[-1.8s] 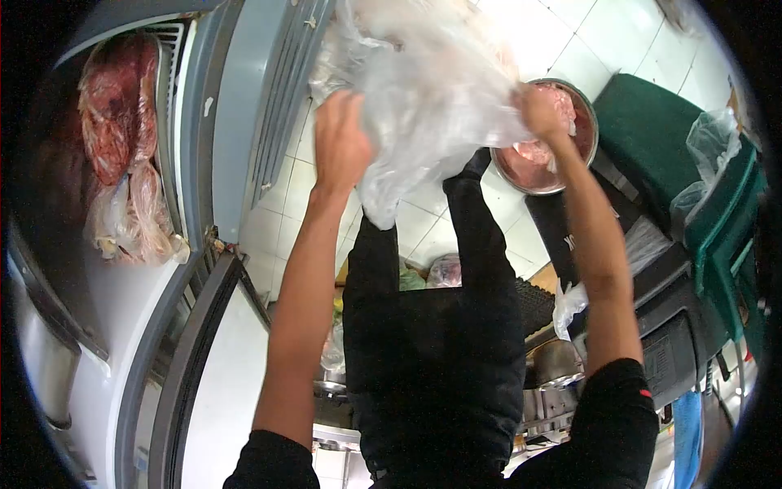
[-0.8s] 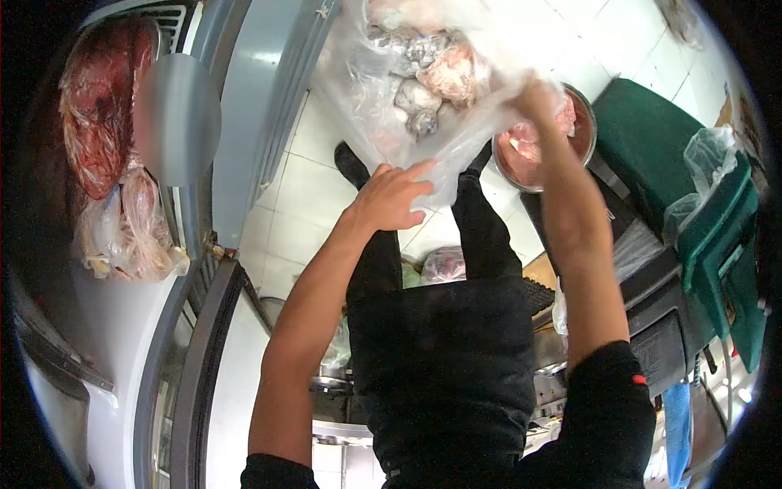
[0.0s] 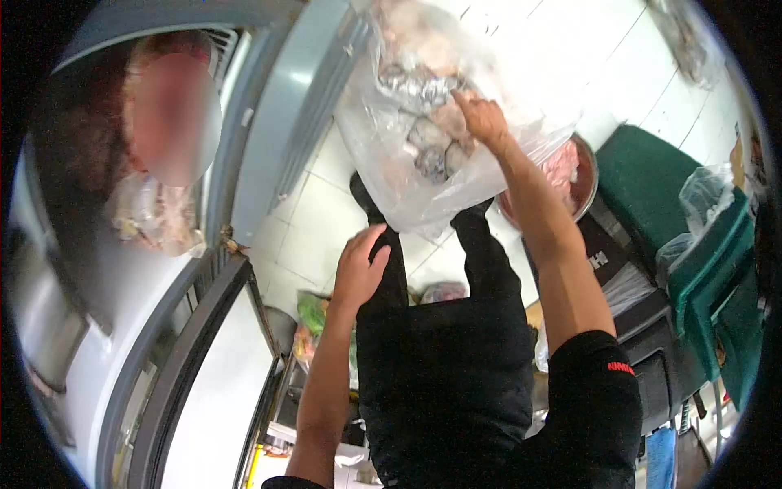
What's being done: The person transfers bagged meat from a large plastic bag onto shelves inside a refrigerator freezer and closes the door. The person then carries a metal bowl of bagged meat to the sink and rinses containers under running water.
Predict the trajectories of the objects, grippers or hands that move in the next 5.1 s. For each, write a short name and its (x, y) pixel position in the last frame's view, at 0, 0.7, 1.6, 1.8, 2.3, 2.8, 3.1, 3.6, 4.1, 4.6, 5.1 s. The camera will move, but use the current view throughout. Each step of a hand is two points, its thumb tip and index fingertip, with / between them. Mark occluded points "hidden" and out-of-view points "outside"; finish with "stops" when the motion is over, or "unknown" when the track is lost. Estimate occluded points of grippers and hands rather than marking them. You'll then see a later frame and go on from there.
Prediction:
small bag of pale meat: (452, 120) (452, 120) (452, 120) (452, 120) (452, 120) (452, 120) (454, 120) (504, 432) hidden hidden hidden
left hand: (386, 252)/(384, 227) (398, 321)/(389, 303) (381, 315)/(372, 300) (380, 315)/(371, 300) (383, 316)/(373, 300) (371, 308)/(363, 294) (369, 308)/(360, 295) (398, 349)/(379, 326) unknown
right hand: (469, 110)/(453, 91) (578, 145)/(564, 167) (576, 194)/(568, 195) (576, 192)/(569, 191) (460, 107)/(458, 107) (466, 106)/(459, 89) (462, 126)/(454, 98) (542, 381)/(501, 299) unknown

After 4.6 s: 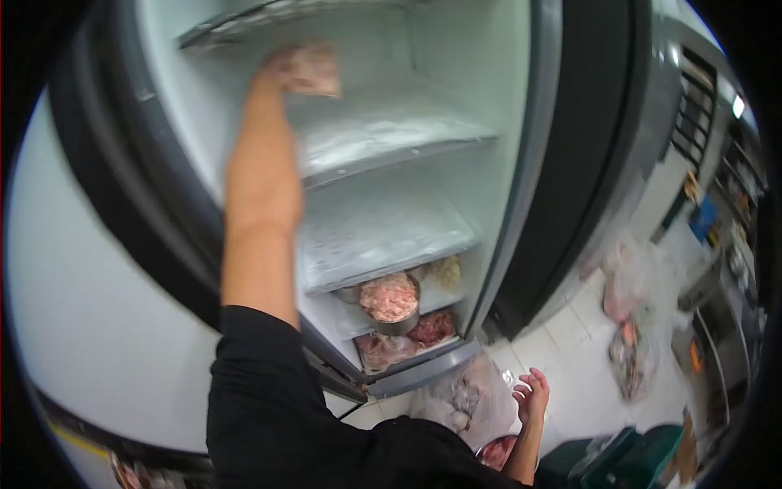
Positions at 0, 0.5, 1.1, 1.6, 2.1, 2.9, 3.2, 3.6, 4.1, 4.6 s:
large translucent plastic bag: (467, 401) (467, 401) (467, 401) (474, 419) (471, 419) (460, 421) (458, 421) (460, 417) (457, 419) (469, 400)
small bag of pale meat: (312, 70) (284, 115) hidden hidden hidden hidden hidden hidden hidden hidden
small bag of pale meat: hidden hidden hidden (481, 418) (464, 429) (444, 429) (435, 424) (443, 437) (443, 430) (441, 420)
small bag of pale meat: hidden hidden hidden hidden hidden hidden hidden hidden (472, 419) (501, 403)
left hand: (296, 52)/(306, 53) (303, 101)/(303, 102) (465, 419)/(467, 416) (459, 449)/(462, 447) (456, 433)/(457, 433) (434, 431)/(436, 424) (425, 428)/(427, 420) (436, 438)/(442, 433) (432, 433)/(436, 427) (453, 408)/(453, 404)
right hand: (532, 376)/(532, 370) (545, 448)/(546, 447) (469, 408)/(469, 409) (489, 410)/(487, 412) (476, 436)/(472, 434) (477, 414)/(482, 410) (477, 412)/(483, 409) (480, 413)/(485, 411) (475, 414)/(475, 414) (531, 401)/(521, 388)

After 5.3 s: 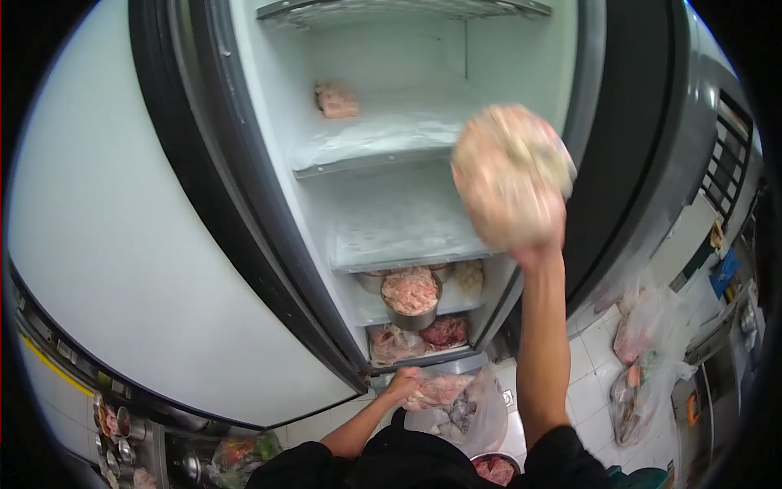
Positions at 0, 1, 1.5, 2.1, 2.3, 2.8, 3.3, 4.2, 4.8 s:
large translucent plastic bag: (462, 418) (462, 418) (462, 418) (462, 418) (462, 418) (462, 418) (462, 418) (437, 440) (431, 438)
small bag of pale meat: (437, 390) (483, 373) (510, 361) (459, 81) (427, 64) (412, 94) hidden hidden hidden
small bag of pale meat: (513, 177) (427, 114) (398, 97) stops

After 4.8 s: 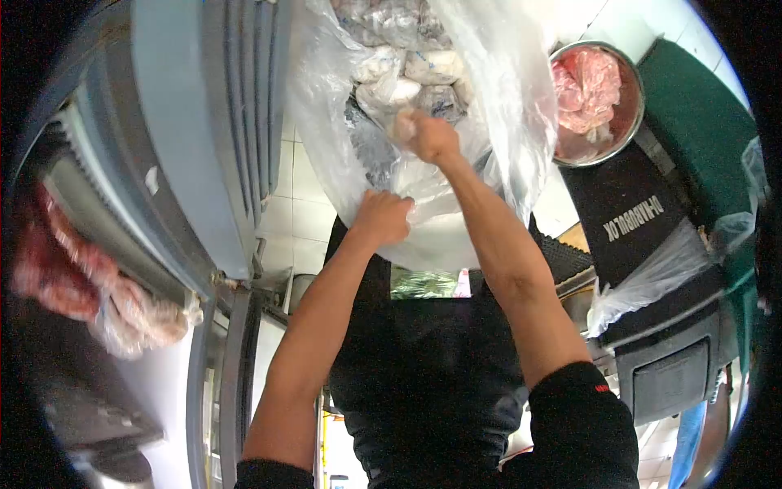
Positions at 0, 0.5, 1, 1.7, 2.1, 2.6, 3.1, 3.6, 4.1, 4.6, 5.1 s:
large translucent plastic bag: (422, 128) (409, 18) (409, 18) (409, 18) (409, 18) (409, 18) (470, 88) (457, 52) (465, 64) (494, 95) (460, 158)
left hand: (404, 222)/(407, 205) outside unknown

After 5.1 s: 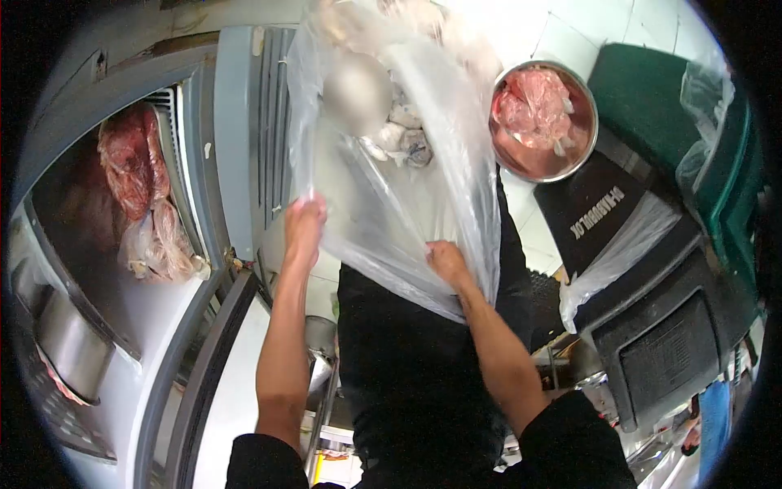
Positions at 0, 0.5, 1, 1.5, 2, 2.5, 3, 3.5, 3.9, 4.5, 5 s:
large translucent plastic bag: (397, 153) (397, 127) (402, 117) (398, 133) (379, 166) (378, 157) (427, 176) (425, 135) (415, 140) (366, 113) (386, 108)
small bag of pale meat: hidden hidden hidden hidden hidden hidden hidden hidden hidden (343, 49) (391, 78)
left hand: (317, 204)/(321, 212) (345, 177)/(350, 181) (406, 203)/(407, 201) (396, 263)/(395, 270) (345, 295)/(340, 299) (377, 280)/(371, 290) (390, 296)/(387, 300) (372, 208)/(333, 178) (345, 101)/(329, 86) (294, 71)/(287, 63) (330, 77)/(302, 58)
right hand: (426, 255)/(423, 250) (429, 227)/(427, 222) (465, 145)/(471, 148) (432, 202)/(435, 204) (395, 248)/(394, 249) (373, 87)/(373, 65) (548, 90)/(537, 80) outside (383, 65)/(369, 56) (360, 41)/(358, 35) (399, 78)/(403, 62)

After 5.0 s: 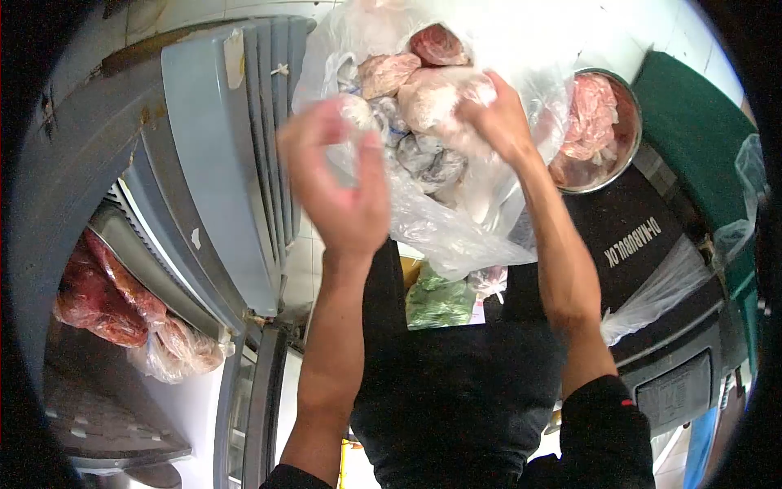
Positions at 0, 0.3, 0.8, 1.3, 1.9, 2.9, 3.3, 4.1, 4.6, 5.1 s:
small bag of pale meat: (446, 101) (403, 177) (387, 208) (434, 353) outside hidden hidden hidden hidden hidden
left hand: (379, 132)/(324, 96) (363, 155)/(390, 145) (352, 194)/(372, 181) (377, 352)/(401, 345) outside unknown
right hand: (460, 105)/(461, 76) (405, 79)/(401, 71) (388, 54)/(387, 43) unknown

